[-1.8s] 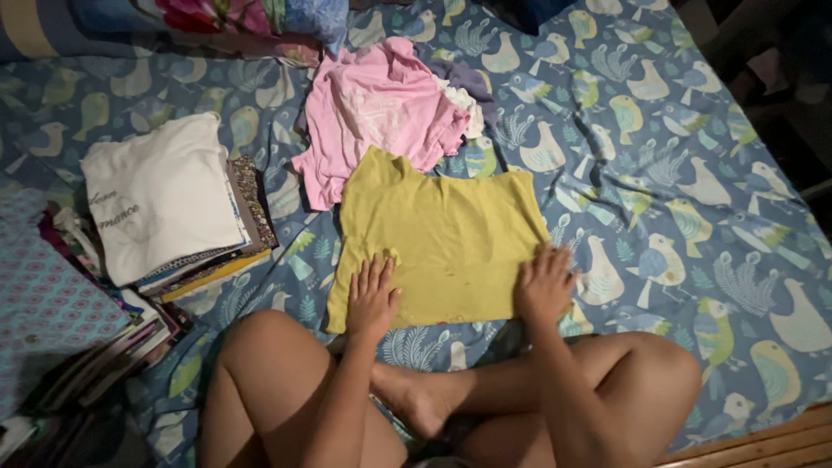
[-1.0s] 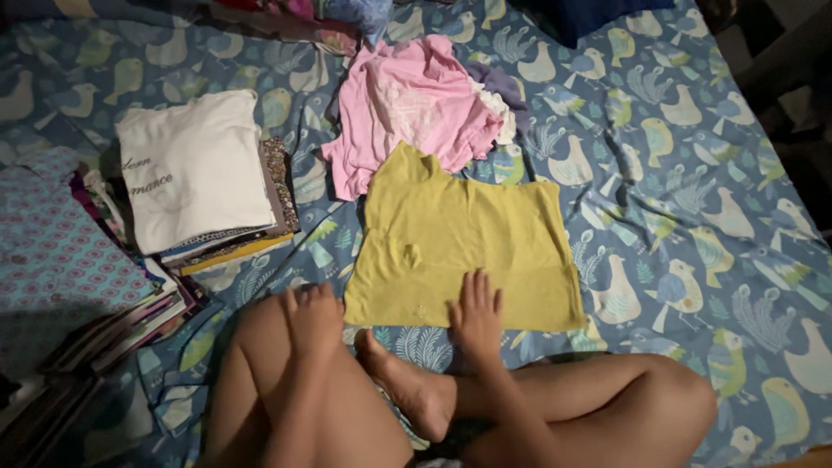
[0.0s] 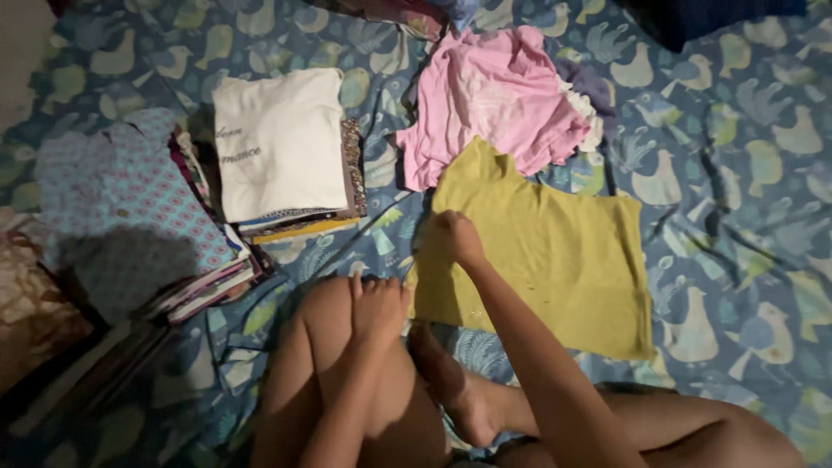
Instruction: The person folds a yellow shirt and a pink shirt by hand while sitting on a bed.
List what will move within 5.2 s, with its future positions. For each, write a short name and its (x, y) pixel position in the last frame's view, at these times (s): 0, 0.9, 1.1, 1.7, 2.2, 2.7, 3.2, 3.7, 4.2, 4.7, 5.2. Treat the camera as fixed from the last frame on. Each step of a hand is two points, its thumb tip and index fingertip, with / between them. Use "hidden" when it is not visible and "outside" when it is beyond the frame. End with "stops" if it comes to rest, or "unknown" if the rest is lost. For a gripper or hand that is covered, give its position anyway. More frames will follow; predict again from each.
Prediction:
left hand: (411, 289)/(393, 289) (392, 297)/(392, 293) (391, 293)/(392, 291) (411, 311)/(412, 301) (431, 312)/(434, 305) (456, 313)/(459, 292) (490, 347)/(483, 297) (489, 348)/(483, 300) (484, 331)/(481, 298) (427, 228)/(416, 218) (434, 208)/(426, 206)
right hand: (437, 229)/(437, 218) (486, 312)/(493, 298) (489, 314)/(497, 299) (495, 320)/(502, 305) (444, 302)/(445, 270) (465, 291)/(476, 259) (594, 294)/(615, 271) (616, 313)/(653, 307) (548, 302)/(575, 279) (564, 278)/(592, 257) (565, 277)/(594, 256)

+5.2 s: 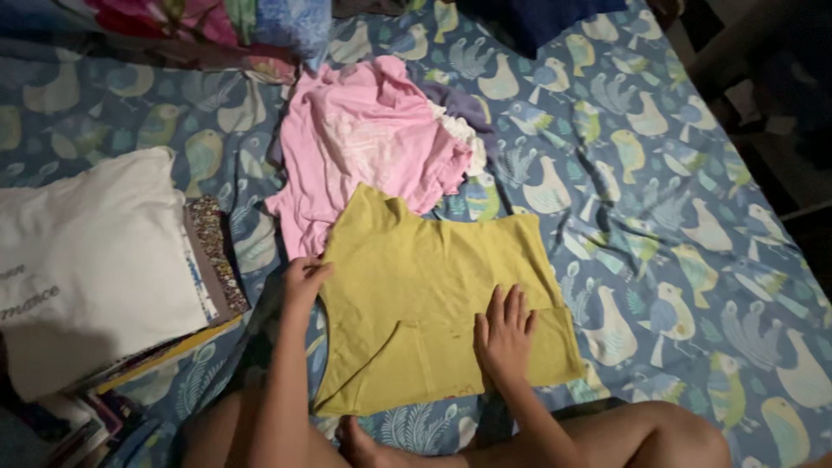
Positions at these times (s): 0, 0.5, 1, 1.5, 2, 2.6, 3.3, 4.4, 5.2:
yellow shirt: (442, 304) (442, 308) (444, 304) (443, 313) (445, 332) (464, 333) (455, 346) (463, 348) (456, 342)
left hand: (329, 266)/(320, 264) (335, 277)/(323, 261) (338, 285)/(327, 269) (324, 287)/(319, 280) (321, 289)/(322, 285) (444, 332)/(426, 303) (397, 362)/(402, 344) (452, 342)/(443, 307) (449, 340)/(438, 305)
right hand: (480, 316)/(501, 287) (386, 219)/(377, 194) (384, 208)/(388, 193) (412, 273)/(417, 259) (472, 317)/(469, 311) (549, 240)/(559, 245) (559, 324)/(571, 308) (544, 286)/(554, 280) (562, 280)/(588, 256)

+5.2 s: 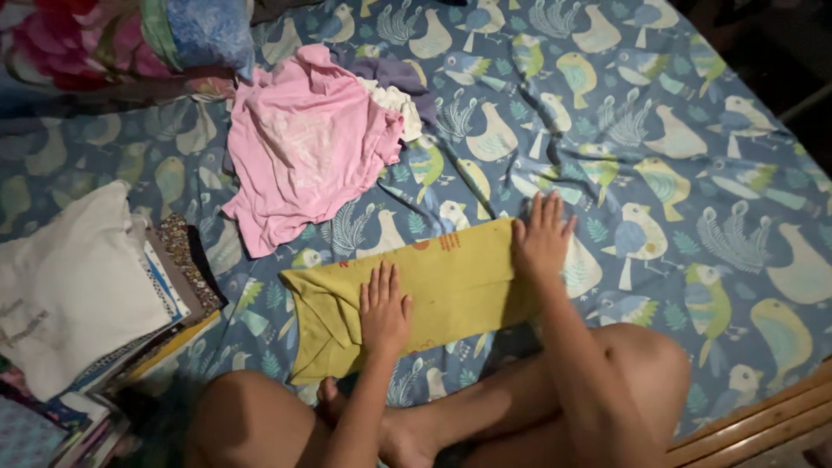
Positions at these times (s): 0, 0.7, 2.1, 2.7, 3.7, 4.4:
left hand: (409, 297)/(393, 265) (410, 297)/(394, 266) (406, 296)/(392, 266) (406, 294)/(391, 265) (408, 294)/(393, 263) (325, 323)/(323, 314)
right hand: (511, 220)/(534, 191) (485, 230)/(498, 201) (428, 261)/(435, 231) (408, 278)/(413, 243) (490, 229)/(508, 203) (461, 240)/(479, 211)

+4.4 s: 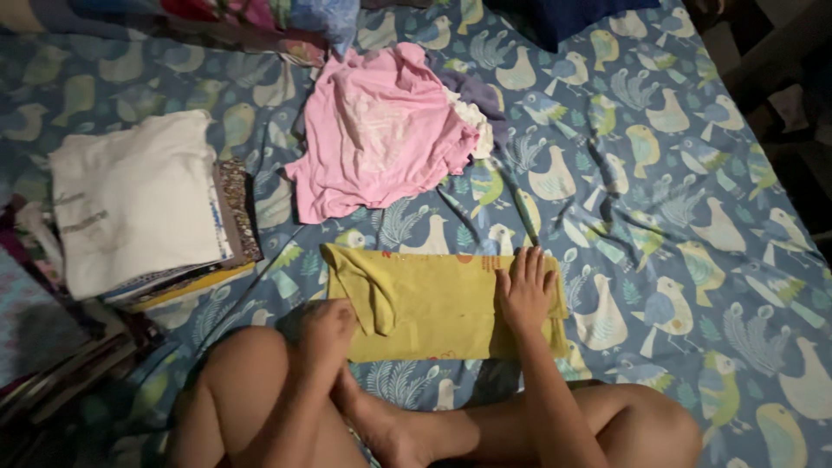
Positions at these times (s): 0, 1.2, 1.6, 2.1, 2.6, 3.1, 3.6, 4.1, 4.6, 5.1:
left hand: (354, 314)/(353, 304) (356, 307)/(346, 311) (343, 292)/(338, 293) (346, 300)/(332, 290) (329, 268)/(330, 261) (328, 247)/(331, 242) (327, 248)/(329, 240) (370, 269)/(374, 248) (380, 277)/(376, 245) (355, 258)/(341, 230)
right hand: (501, 271)/(525, 248) (428, 313)/(441, 281) (429, 313)/(442, 280) (368, 331)/(386, 285) (338, 317)/(337, 308) (351, 318)/(346, 310) (413, 260)/(419, 253) (410, 297)/(423, 274) (382, 316)/(397, 281) (380, 317)/(395, 282)

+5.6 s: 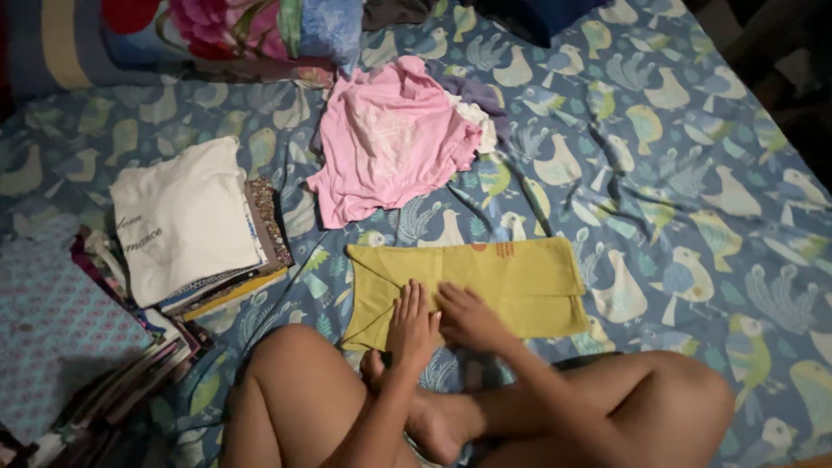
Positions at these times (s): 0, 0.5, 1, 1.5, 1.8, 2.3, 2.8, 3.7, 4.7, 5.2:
yellow shirt: (465, 292) (455, 292) (448, 294) (425, 296) (409, 294) (398, 290) (397, 285) (392, 291) stops
left hand: (437, 314)/(420, 284) (455, 329)/(441, 293) (457, 331)/(445, 297) (423, 290)/(434, 282) (405, 299)/(410, 284) (356, 285)/(359, 275) (350, 287)/(334, 281) (363, 274)/(349, 247) stops
right hand: (448, 323)/(443, 284) (575, 273)/(584, 274) (544, 281)/(564, 279) (501, 300)/(501, 275) (416, 367)/(409, 336) (485, 316)/(483, 306) (471, 313)/(473, 300) (418, 272)/(434, 244) (408, 262)/(421, 234) (410, 260)/(424, 231)

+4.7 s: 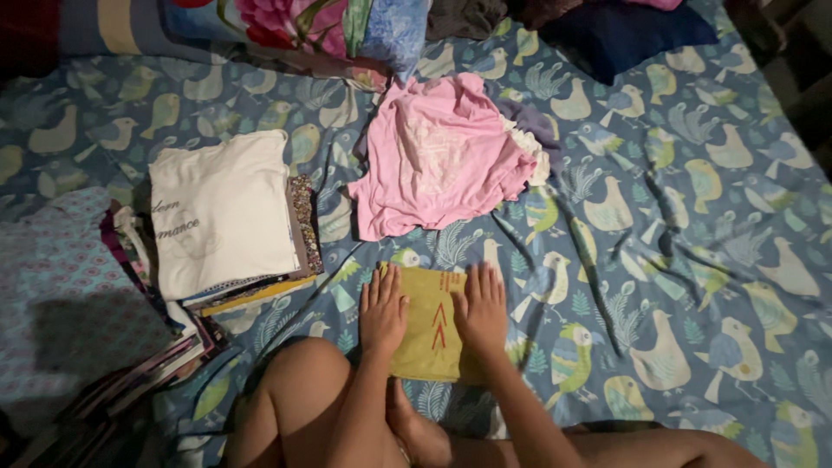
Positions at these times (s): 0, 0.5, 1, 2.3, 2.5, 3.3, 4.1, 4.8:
yellow shirt: (435, 325) (435, 325) (435, 325) (435, 325) (435, 325) (435, 325) (431, 319) (467, 284)
left hand: (406, 297)/(396, 268) (405, 297)/(394, 268) (404, 299)/(395, 269) (406, 298)/(396, 269) (407, 299)/(397, 270) (407, 301)/(399, 272) (407, 316)/(400, 301) (411, 245)/(446, 245)
right hand: (456, 296)/(474, 268) (457, 293)/(476, 265) (408, 326)/(410, 291) (455, 288)/(474, 261) (422, 315)/(436, 284) (457, 293)/(475, 267) (471, 320)/(491, 306) (479, 328)/(471, 314)

